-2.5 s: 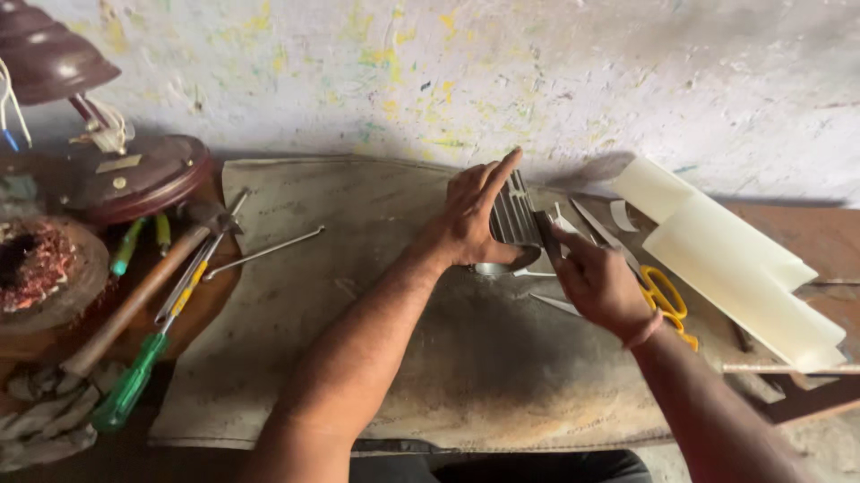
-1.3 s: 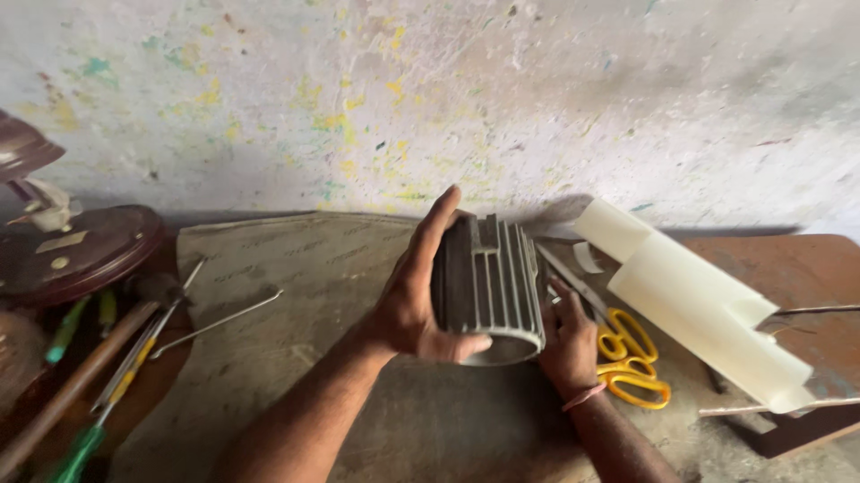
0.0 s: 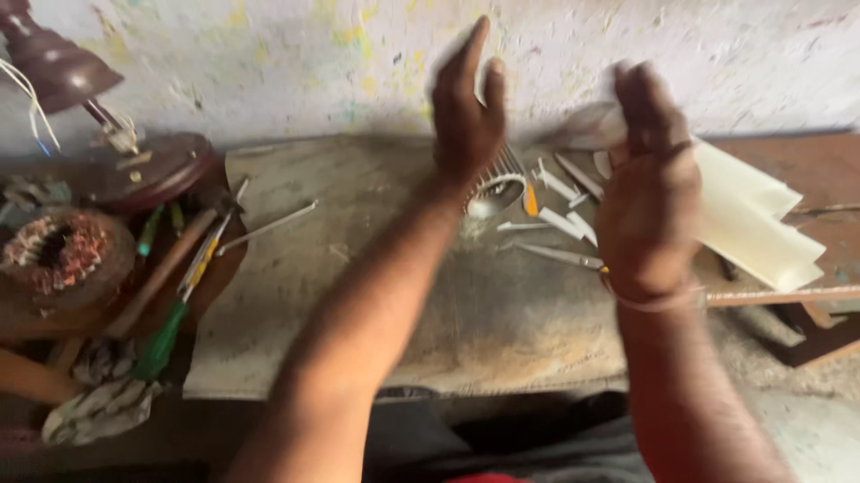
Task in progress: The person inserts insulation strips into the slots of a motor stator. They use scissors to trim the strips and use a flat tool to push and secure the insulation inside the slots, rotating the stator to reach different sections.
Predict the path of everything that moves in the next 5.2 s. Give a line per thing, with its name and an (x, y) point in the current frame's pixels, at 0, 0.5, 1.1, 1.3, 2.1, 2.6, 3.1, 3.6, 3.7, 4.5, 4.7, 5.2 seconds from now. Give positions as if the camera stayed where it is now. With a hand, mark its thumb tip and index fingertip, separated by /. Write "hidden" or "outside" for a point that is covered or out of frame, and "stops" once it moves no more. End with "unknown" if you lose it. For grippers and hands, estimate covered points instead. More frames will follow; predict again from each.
white insulation strip: (560, 223) (560, 223) (583, 233) (578, 233) (478, 249) (485, 276) (512, 281) stops
smaller yellow-handled scissors: (589, 262) (589, 262) (595, 267) (595, 269) (623, 244) (587, 239) stops
left hand: (633, 177)/(639, 115) (509, 223)/(508, 211) (551, 226)/(565, 221) (550, 225)/(556, 221) (482, 245)/(483, 215) (481, 248)/(477, 247) (500, 252)/(503, 250) (500, 258)/(500, 219) (500, 259)/(498, 214) (500, 259)/(499, 231) (499, 258)/(501, 236) (501, 262)/(508, 241)
right hand: (673, 156)/(621, 91) (593, 274)/(608, 249) (600, 275)/(598, 252) (599, 277)/(597, 254) (620, 221)/(627, 222) (512, 270)/(503, 246) (523, 238)/(530, 220) (512, 271)/(512, 255) (510, 268)/(513, 255) (511, 270)/(504, 256) (511, 269)/(501, 255) (514, 271)/(508, 265)

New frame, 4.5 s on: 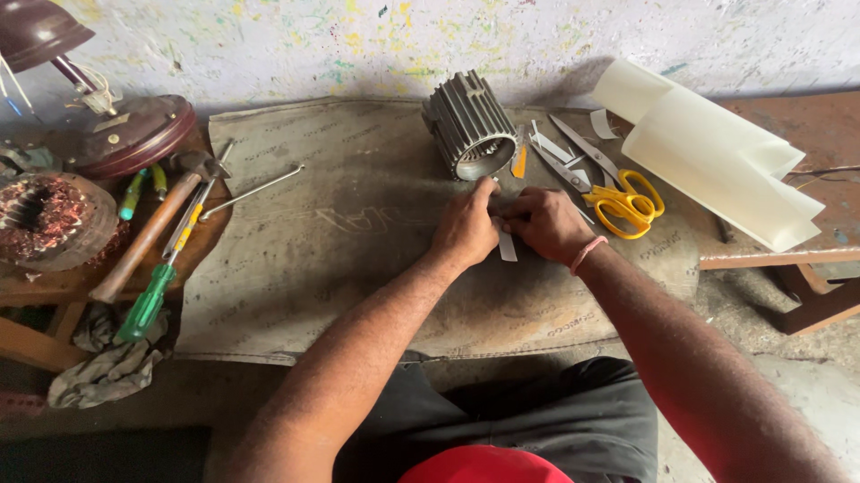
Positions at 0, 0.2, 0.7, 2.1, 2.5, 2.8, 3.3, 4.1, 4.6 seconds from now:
white insulation strip: (507, 241) (508, 242) (505, 241) (515, 225) (516, 220) (510, 220) (514, 219) (520, 217) (503, 216)
smaller yellow-handled scissors: (582, 185) (582, 185) (582, 185) (607, 231) (604, 229) (594, 229) (600, 233) stops
left hand: (495, 218)/(495, 188) (495, 217)/(497, 193) (496, 221)/(503, 198) (499, 241)/(498, 168) (497, 241)/(492, 172) (497, 240)/(494, 174) (494, 238)/(482, 169) (512, 243)/(478, 175) (485, 228)/(503, 165)
right hand: (506, 228)/(499, 214) (507, 227)/(496, 213) (510, 230)/(503, 224) (520, 221)/(532, 222) (519, 215)/(531, 212) (512, 221)/(525, 219) (517, 214)/(531, 211) (542, 199)/(539, 191) (530, 232)/(504, 217)

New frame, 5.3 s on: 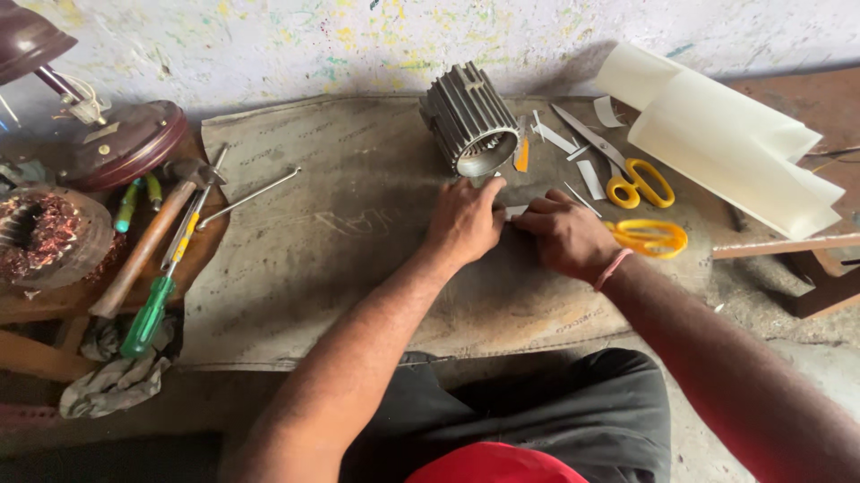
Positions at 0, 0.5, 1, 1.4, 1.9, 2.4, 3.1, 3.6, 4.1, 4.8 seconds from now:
finned metal motor stator: (470, 119) (470, 119) (470, 119) (491, 107) (478, 108) (474, 97) (469, 97) (476, 94) (483, 93) (465, 120)
white insulation strip: (515, 212) (532, 206) (519, 173) hidden hidden hidden hidden hidden hidden (540, 168)
left hand: (497, 214)/(502, 180) (501, 206)/(508, 192) (480, 167)/(460, 110) (521, 135)/(499, 77) (507, 108)/(485, 69) (505, 112)/(486, 69) (508, 125)/(495, 80) (513, 129)/(500, 81) (521, 109)/(497, 76) (539, 173)/(544, 161)
right hand: (537, 236)/(515, 224) (536, 226)/(540, 195) (533, 179)/(533, 181) (506, 165)/(500, 155) (480, 153)/(472, 140) (473, 151)/(463, 141) (486, 156)/(469, 133) (461, 153)/(462, 139) (471, 148)/(476, 128) (557, 181)/(555, 174)

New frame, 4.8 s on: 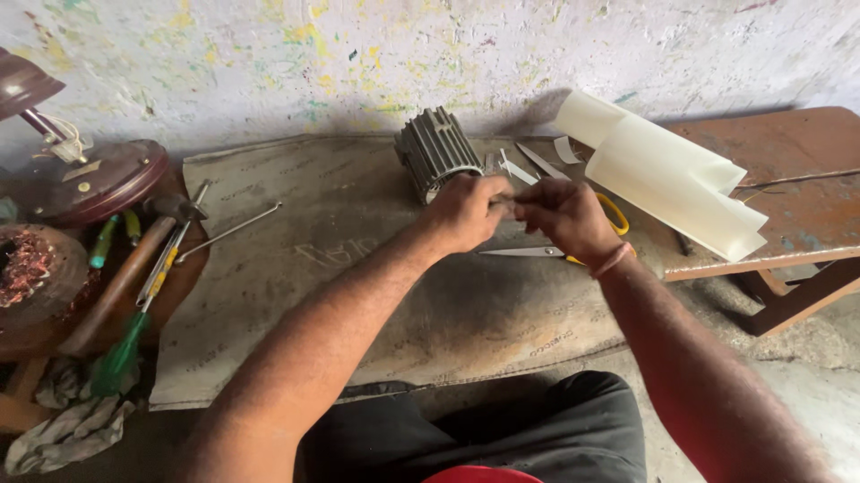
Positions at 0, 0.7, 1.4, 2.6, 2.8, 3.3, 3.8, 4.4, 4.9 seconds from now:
white insulation strip: (505, 201) (461, 171) (469, 117) (467, 118) (468, 118) (446, 254) (488, 267) (484, 263) (484, 261)
large yellow-handled scissors: (558, 177) (564, 152) (505, 204) (506, 204) (509, 207) (563, 192) (541, 190) stops
smaller yellow-handled scissors: (555, 252) (555, 252) (555, 252) (555, 252) (555, 252) (555, 252) (534, 231) (556, 232) (556, 232)
left hand: (504, 205)/(509, 195) (467, 165)/(469, 167) (475, 104)/(474, 109) (476, 99)/(473, 104) (475, 101)/(472, 106) (455, 230)/(453, 225) (472, 247)/(477, 244) (472, 242)/(471, 203) (472, 241)/(471, 214)
right hand: (520, 212)/(518, 207) (572, 201)/(573, 164) (518, 260)/(506, 211) (515, 259)/(510, 209) (515, 256)/(510, 210) (574, 209)/(582, 202) (524, 234)/(538, 224) (482, 248)/(483, 235) (481, 248)/(483, 238)

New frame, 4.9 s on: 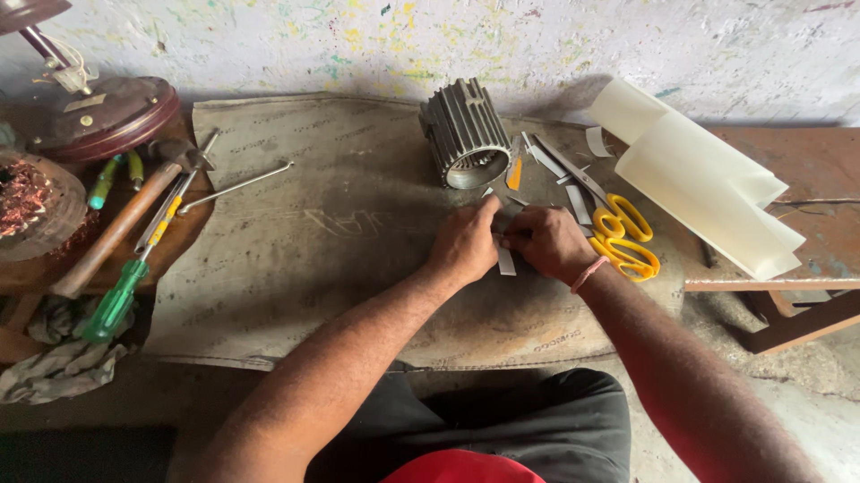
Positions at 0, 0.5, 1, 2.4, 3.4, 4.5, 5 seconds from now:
white insulation strip: (505, 256) (506, 259) (505, 256) (518, 254) (501, 242) (531, 233) (514, 203)
smaller yellow-handled scissors: (589, 235) (589, 235) (556, 219) (601, 274) (592, 270) (620, 230) (596, 230)
left hand: (495, 234)/(498, 205) (502, 236)/(502, 218) (490, 249)/(494, 239) (502, 267)/(506, 197) (476, 247)/(514, 200) (505, 230)/(514, 220) (497, 198)/(496, 188)
right hand: (505, 242)/(507, 232) (508, 245)/(505, 239) (548, 224)/(547, 202) (516, 244)/(535, 247) (525, 259)/(505, 244) (559, 215)/(558, 198) (519, 214)/(520, 206)

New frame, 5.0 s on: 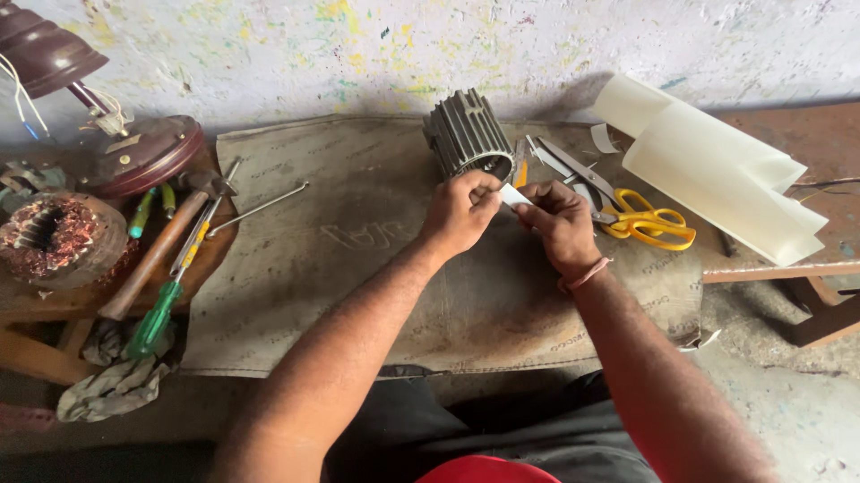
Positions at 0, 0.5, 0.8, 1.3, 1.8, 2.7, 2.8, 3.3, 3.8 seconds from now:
finned metal motor stator: (469, 137) (469, 137) (469, 137) (469, 137) (444, 160) (436, 160) (435, 159) (425, 161) (425, 159)
white insulation strip: (513, 197) (515, 212) (512, 217) (513, 205) (505, 209) (495, 206) (470, 195) hidden hidden
left hand: (495, 193)/(494, 184) (495, 201)/(495, 198) (494, 206)/(495, 201) (523, 145)/(507, 147) (448, 112)/(414, 106) (390, 106)/(386, 141) (386, 106)/(382, 140) (368, 127)/(378, 156) (368, 126)/(374, 161)
right hand: (521, 208)/(521, 200) (504, 225)/(511, 196) (506, 226)/(510, 204) (513, 215)/(520, 205) (512, 223)/(519, 213) (492, 208)/(501, 199) (472, 200)/(480, 192) (454, 184)/(458, 180) (447, 189)/(447, 176)

